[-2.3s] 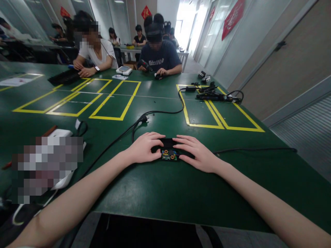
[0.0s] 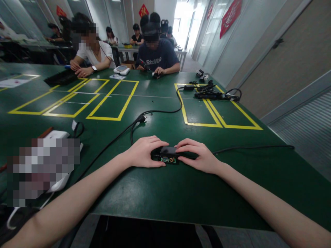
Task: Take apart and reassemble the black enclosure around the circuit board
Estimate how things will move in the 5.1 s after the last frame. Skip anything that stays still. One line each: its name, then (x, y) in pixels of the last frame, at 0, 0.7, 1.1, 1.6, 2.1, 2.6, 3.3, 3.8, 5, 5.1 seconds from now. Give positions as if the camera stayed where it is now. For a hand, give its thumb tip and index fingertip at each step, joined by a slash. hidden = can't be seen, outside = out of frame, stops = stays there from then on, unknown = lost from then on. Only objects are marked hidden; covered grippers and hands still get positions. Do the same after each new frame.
black enclosure cover: (168, 151) (168, 155) (169, 155) (169, 155) (170, 155) (170, 155) (172, 153) (171, 155) stops
left hand: (164, 166)/(167, 148) (162, 164)/(164, 155) (162, 164)/(163, 155) (164, 154)/(163, 156) (165, 155)/(164, 157) (163, 155)/(164, 157) (165, 161)/(165, 153) (167, 163)/(163, 158) (170, 164)/(165, 158) (170, 164)/(165, 158)

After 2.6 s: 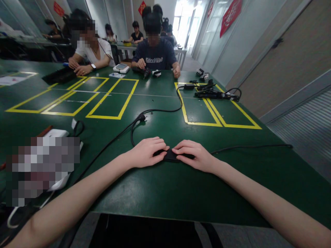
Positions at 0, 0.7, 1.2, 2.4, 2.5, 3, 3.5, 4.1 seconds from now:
black enclosure cover: (170, 154) (172, 152) (171, 154) (172, 157) (173, 156) (177, 147) (176, 147) (181, 153)
black enclosure base: (171, 160) (172, 157) (171, 158) (172, 161) (173, 160) (177, 151) (175, 151) (181, 158)
left hand: (164, 154)/(164, 156) (165, 160)/(165, 152) (167, 162)/(163, 157) (170, 163)/(165, 157) (170, 162)/(165, 156) (139, 152)/(129, 129) (143, 153)/(131, 128) (171, 157)/(169, 148)
right hand: (175, 158)/(170, 157) (173, 161)/(171, 152) (173, 161)/(171, 155) (174, 162)/(170, 157) (173, 161)/(170, 156) (176, 153)/(173, 148) (176, 153)/(173, 148) (175, 162)/(174, 152)

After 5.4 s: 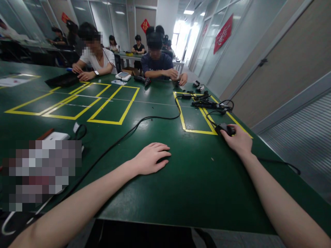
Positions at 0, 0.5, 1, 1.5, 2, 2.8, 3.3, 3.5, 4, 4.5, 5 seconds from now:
black enclosure cover: (228, 129) hidden hidden hidden hidden (172, 160) (175, 151) stops
black enclosure base: (228, 133) hidden hidden hidden hidden (180, 180) stops
circuit board with power cord: hidden hidden hidden (233, 129) (229, 132) (177, 168) (176, 162) (176, 161) (176, 163) (175, 162) (174, 159)
left hand: (166, 162)/(170, 158) (166, 163)/(170, 158) (166, 163)/(170, 158) (166, 163)/(170, 158) (166, 163)/(170, 158) (173, 179)/(174, 159) (172, 165)/(173, 158) (171, 164)/(172, 160) (171, 166)/(170, 162) (168, 163)/(169, 162) (165, 159)/(167, 157)

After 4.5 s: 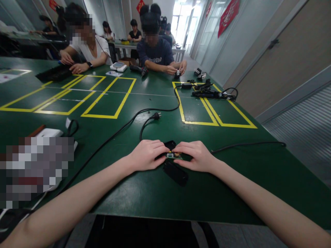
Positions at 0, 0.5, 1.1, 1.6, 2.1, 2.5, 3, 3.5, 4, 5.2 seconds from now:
black enclosure cover: (170, 145) (170, 145) (167, 141) (170, 137) stops
black enclosure base: (176, 173) (176, 173) (170, 167) (167, 163) (167, 163) (167, 163) (167, 163) (168, 168) (167, 165) (166, 160)
circuit board with power cord: (173, 155) (172, 152) (170, 152) (169, 148) (168, 149) (167, 151) (168, 149) (167, 162) (167, 159) (166, 154)
left hand: (165, 157)/(166, 155) (162, 152)/(165, 150) (161, 153)/(163, 151) (158, 147)/(162, 144) (156, 150)/(162, 145) (157, 150)/(158, 151) (157, 149)/(159, 150) (153, 163)/(155, 164) (153, 159)/(154, 160) (154, 154)/(156, 156)
right hand: (173, 163)/(171, 155) (176, 184)/(181, 167) (173, 174)/(170, 167) (173, 160)/(175, 158) (175, 150)/(174, 150) (175, 151)/(169, 149) (176, 151)/(170, 148) (174, 162)/(168, 160) (174, 160)/(168, 158) (173, 155)/(168, 152)

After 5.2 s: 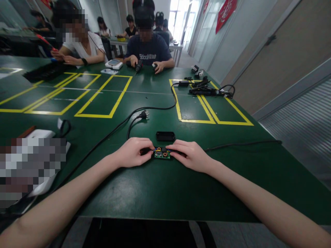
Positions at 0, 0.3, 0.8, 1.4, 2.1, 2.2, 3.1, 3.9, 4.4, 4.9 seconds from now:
black enclosure cover: (165, 136) (165, 136) (165, 136) (165, 136) (165, 136) (166, 137) (164, 142) (165, 141) (166, 143) (165, 151)
left hand: (150, 153)/(152, 156) (151, 154)/(152, 157) (152, 154)/(152, 158) (152, 150)/(151, 155) (157, 158)/(154, 152) (157, 158)/(157, 147) (157, 160)/(159, 149) stops
right hand: (169, 154)/(164, 151) (174, 155)/(171, 155) (174, 156)/(171, 156) (174, 153)/(171, 154) (175, 140)/(171, 136) (173, 141)/(169, 136) (172, 146)/(172, 147) (172, 146)/(170, 141) (172, 147)/(170, 142) (173, 145)/(170, 148)

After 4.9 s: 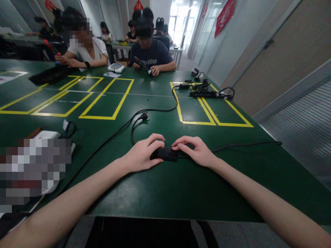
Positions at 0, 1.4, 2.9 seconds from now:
left hand: (159, 160)/(162, 150) (167, 162)/(169, 149) (166, 156)/(163, 153)
right hand: (175, 146)/(172, 149) (171, 159)/(169, 155) (168, 163)/(166, 151)

